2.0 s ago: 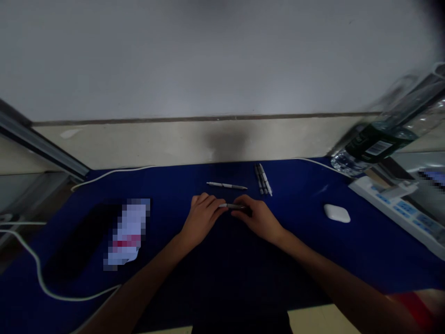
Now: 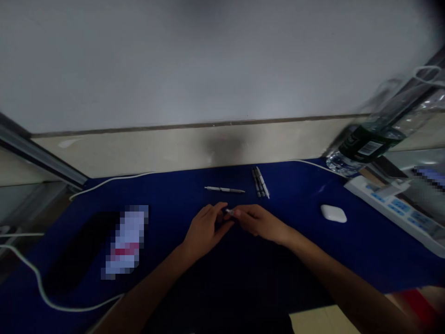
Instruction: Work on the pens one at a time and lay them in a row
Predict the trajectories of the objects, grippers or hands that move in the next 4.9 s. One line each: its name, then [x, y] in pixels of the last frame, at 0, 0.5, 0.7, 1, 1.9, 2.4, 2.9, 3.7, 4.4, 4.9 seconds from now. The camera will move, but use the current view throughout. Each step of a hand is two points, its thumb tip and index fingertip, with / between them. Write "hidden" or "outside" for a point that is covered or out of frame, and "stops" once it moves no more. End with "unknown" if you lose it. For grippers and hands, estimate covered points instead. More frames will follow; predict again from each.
white pen with gray grip: [233, 213] [258, 206] [258, 206] [260, 205] [263, 200] stops
left hand: [229, 219]/[227, 205] [230, 219]/[229, 222] [230, 219]/[230, 222] [229, 220]/[230, 222] [233, 222]/[222, 233] stops
right hand: [230, 210]/[234, 225] [262, 174]/[261, 199] [267, 172]/[270, 198] [269, 173]/[273, 196] [276, 171]/[280, 190] [280, 171]/[283, 189] [279, 171]/[282, 190] [275, 172]/[281, 190] stops

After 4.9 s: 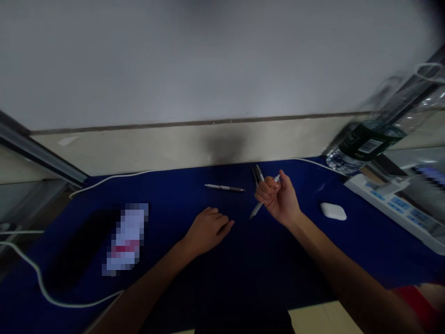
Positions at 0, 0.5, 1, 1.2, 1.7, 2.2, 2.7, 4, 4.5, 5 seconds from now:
white pen with gray grip: [265, 197] [264, 197] [268, 194] [267, 196] [266, 195] [266, 195] [266, 192] [272, 175] [270, 179] [267, 179]
right hand: [275, 167]/[279, 188] [275, 168]/[280, 188] [280, 167]/[284, 186] [279, 170]/[284, 187] [278, 166]/[282, 187] [278, 169]/[282, 186] [277, 162]/[276, 178] [274, 179]/[280, 182] [271, 181]/[274, 184] [269, 181]/[270, 185]

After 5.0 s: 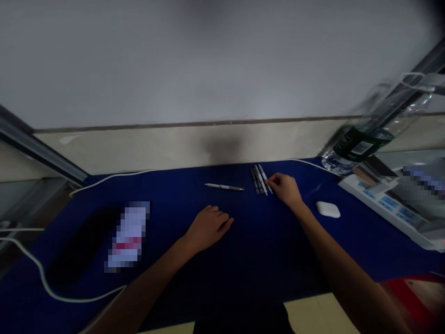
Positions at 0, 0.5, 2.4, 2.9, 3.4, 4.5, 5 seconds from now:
white pen with gray grip: [225, 186] [225, 186] [225, 186] [225, 186] [225, 186] [225, 210] [227, 211]
left hand: [233, 218]/[223, 228] [233, 218]/[223, 228] [233, 237]/[231, 241] unknown

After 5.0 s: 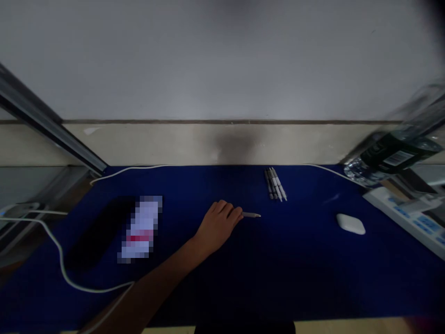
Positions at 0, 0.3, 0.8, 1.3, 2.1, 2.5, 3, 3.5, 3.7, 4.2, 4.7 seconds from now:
white pen with gray grip: [238, 213] [239, 214] [237, 210] [236, 213] [234, 210] [234, 209] [235, 211] [220, 207] [221, 207] [219, 207] [218, 208]
gray pen grip section: hidden hidden hidden hidden hidden hidden hidden [255, 195] [263, 189] [256, 193] [261, 188]
left hand: [241, 214]/[239, 211] [241, 215]/[239, 213] [236, 209]/[235, 207] [234, 213]/[237, 210] [236, 212]/[234, 209] [237, 211]/[234, 209] [236, 211]/[234, 208] [230, 204]/[228, 209] [228, 203]/[225, 209] [229, 202]/[223, 211] [232, 205]/[220, 211]

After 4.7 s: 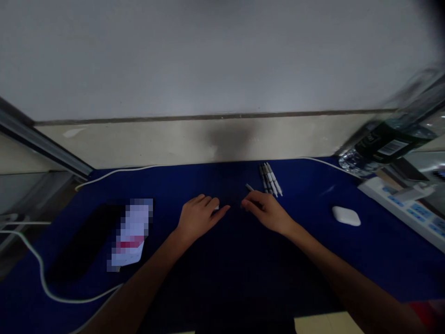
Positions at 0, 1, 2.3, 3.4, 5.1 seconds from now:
right hand: [240, 200]/[241, 210] [243, 198]/[243, 202] stops

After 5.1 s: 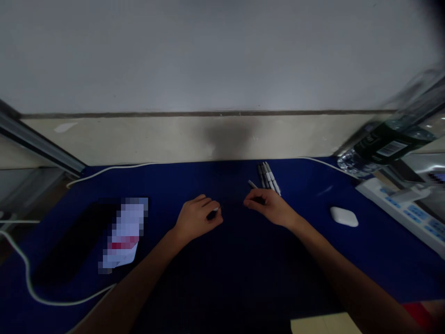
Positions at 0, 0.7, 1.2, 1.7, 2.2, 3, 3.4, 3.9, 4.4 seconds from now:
white pen with gray grip: [214, 210] [215, 209] [217, 212] [214, 208] [212, 202] [214, 203] [222, 208] [225, 209] [226, 209]
gray pen grip section: [254, 186] [254, 186] [254, 186] [253, 185] [248, 191] [241, 199] hidden hidden hidden
left hand: [217, 206]/[218, 211] [217, 206]/[217, 211] [228, 211]/[224, 212] [226, 204]/[221, 207] [221, 199]/[218, 200] [223, 202]/[220, 202] [227, 209]/[228, 204] stops

